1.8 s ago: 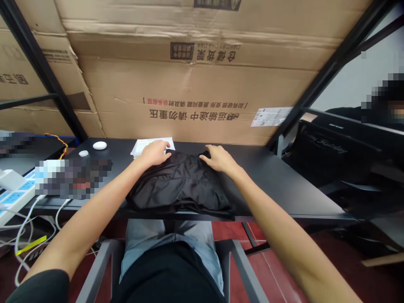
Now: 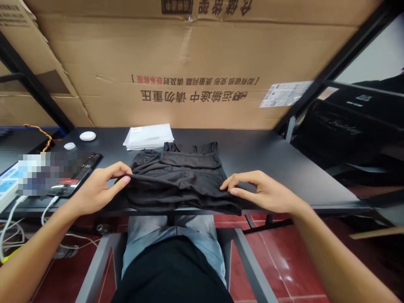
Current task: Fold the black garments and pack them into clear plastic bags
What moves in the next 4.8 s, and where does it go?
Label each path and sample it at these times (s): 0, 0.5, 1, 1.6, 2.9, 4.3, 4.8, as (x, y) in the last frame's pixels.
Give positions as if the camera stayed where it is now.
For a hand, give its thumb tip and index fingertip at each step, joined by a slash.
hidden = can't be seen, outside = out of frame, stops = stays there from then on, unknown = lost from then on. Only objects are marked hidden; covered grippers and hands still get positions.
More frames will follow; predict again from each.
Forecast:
black garment: (179, 177) (179, 166) (177, 167) (175, 168) (182, 167) (180, 161) (189, 166)
left hand: (129, 179)/(130, 177) (135, 155)/(133, 152) (137, 157)/(136, 160) (136, 159)/(136, 157) (172, 151)/(172, 147) (175, 156)/(176, 153) (187, 160)/(176, 159)
right hand: (228, 189)/(228, 192) (218, 150)/(221, 157) (216, 153)/(220, 158) (215, 157)/(218, 155) (179, 178)/(174, 174) (182, 188)/(170, 175) (206, 175)/(192, 168)

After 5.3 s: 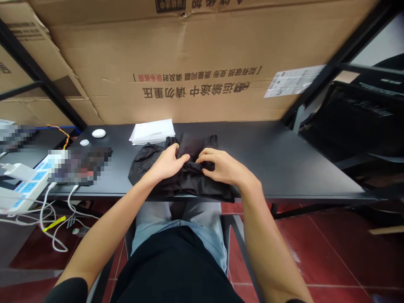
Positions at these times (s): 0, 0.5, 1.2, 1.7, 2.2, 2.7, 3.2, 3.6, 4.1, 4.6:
black garment: (191, 157) (189, 156) (198, 157) (199, 158) (202, 156) (238, 134) (189, 173) (187, 160) (183, 165) hidden
translucent plastic bag: (153, 130) (153, 130) (154, 130) (154, 130) (158, 129) (179, 156) (184, 149) (182, 148) (182, 151) (176, 159)
left hand: (187, 154)/(184, 154) (183, 140)/(182, 147) (145, 140)/(148, 137) (147, 139)/(148, 138) (148, 127)/(148, 126) (172, 162)/(175, 156) (170, 158)/(177, 155) (170, 160)/(180, 152) (173, 162)/(189, 153) (161, 168)/(158, 180)
right hand: (203, 168)/(194, 166) (204, 163)/(184, 146) (209, 161)/(193, 148) (210, 163)/(193, 150) (213, 162)/(198, 147) (229, 138)/(229, 132) (195, 171)/(176, 162) (200, 161)/(181, 149) (188, 166)/(181, 161) (177, 176)/(173, 176)

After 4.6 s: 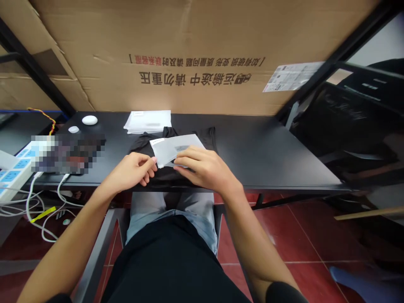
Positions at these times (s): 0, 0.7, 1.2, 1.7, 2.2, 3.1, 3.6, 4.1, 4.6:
black garment: (169, 176) (169, 176) (169, 176) (169, 176) (169, 176) (180, 163) (182, 165) (177, 150) (176, 148)
translucent plastic bag: (177, 148) (169, 148) (169, 150) (222, 105) (219, 116) (231, 118) stops
left hand: (160, 158)/(156, 169) (156, 159)/(147, 168) (150, 147)/(140, 159) (163, 155)/(165, 146) (165, 137)/(165, 128) (163, 148)/(167, 146) (144, 184)/(149, 174) (146, 136)/(144, 134) (137, 146)/(139, 137)
right hand: (177, 166)/(173, 166) (174, 159)/(171, 164) (191, 158)/(182, 145) (236, 119)/(226, 102) (217, 122)/(214, 119) (215, 154)/(212, 153) (218, 187)/(212, 179) (222, 143)/(222, 145) (206, 143)/(200, 140)

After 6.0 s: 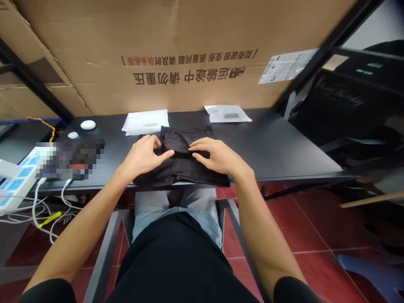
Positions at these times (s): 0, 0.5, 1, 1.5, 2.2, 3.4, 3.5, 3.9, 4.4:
black garment: (180, 143) (177, 145) (187, 146) (192, 144) (196, 141) (176, 160) (176, 159) (179, 151) (181, 153)
translucent plastic bag: (146, 121) (146, 121) (146, 121) (146, 121) (150, 121) (180, 137) (180, 138) (178, 134) (181, 139)
left hand: (171, 151)/(162, 146) (169, 142)/(169, 140) (185, 146)/(177, 144) (187, 134)/(182, 138) (142, 129)/(144, 126) (162, 152)/(172, 149) (160, 148)/(169, 146) (161, 143)/(162, 146) (174, 150)/(172, 152)
right hand: (194, 154)/(186, 152) (184, 162)/(174, 157) (201, 158)/(193, 150) (198, 159)/(195, 147) (207, 151)/(191, 130) (188, 165)/(165, 152) (193, 164)/(167, 150) (198, 156)/(178, 139) (186, 156)/(178, 150)

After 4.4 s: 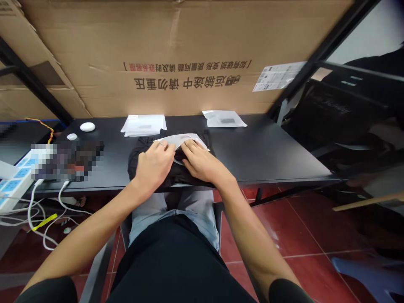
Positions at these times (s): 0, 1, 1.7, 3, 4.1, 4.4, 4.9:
black garment: (179, 174) (179, 174) (179, 174) (177, 160) (178, 163) stops
translucent plastic bag: (180, 141) (170, 148) (179, 125) (226, 114) stops
left hand: (173, 152)/(171, 154) (150, 158)/(145, 163) (164, 148)/(163, 156) (162, 132)/(161, 130) (157, 156)/(161, 153) (151, 176)/(157, 165) (137, 180)/(146, 178)
right hand: (184, 158)/(177, 152) (187, 153)/(182, 155) (198, 130)/(186, 114) (201, 131)/(197, 128) (210, 155)/(207, 154) (212, 170)/(206, 164) (218, 178)/(210, 175)

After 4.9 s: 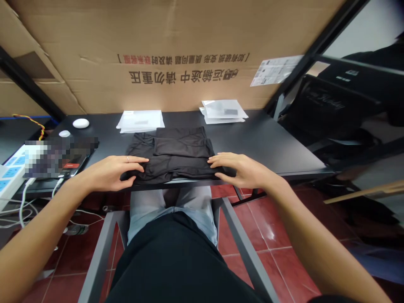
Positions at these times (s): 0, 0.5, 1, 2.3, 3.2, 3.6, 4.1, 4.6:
black garment: (178, 160) (175, 148) (171, 148) (188, 148) (170, 141) (190, 146) (191, 152) (187, 142)
left hand: (134, 177)/(143, 175) (137, 138)/(136, 136) (152, 151)/(159, 143) (174, 149)/(186, 145) (164, 147)/(162, 145) (186, 144)/(190, 143) (187, 144)/(174, 151) (184, 130)/(180, 134)
right hand: (216, 173)/(209, 171) (211, 134)/(212, 140) (192, 152)/(185, 140) (199, 143)/(187, 136) (185, 157)/(172, 156) (209, 144)/(198, 136) (208, 154)/(198, 150) (199, 156)/(191, 139)

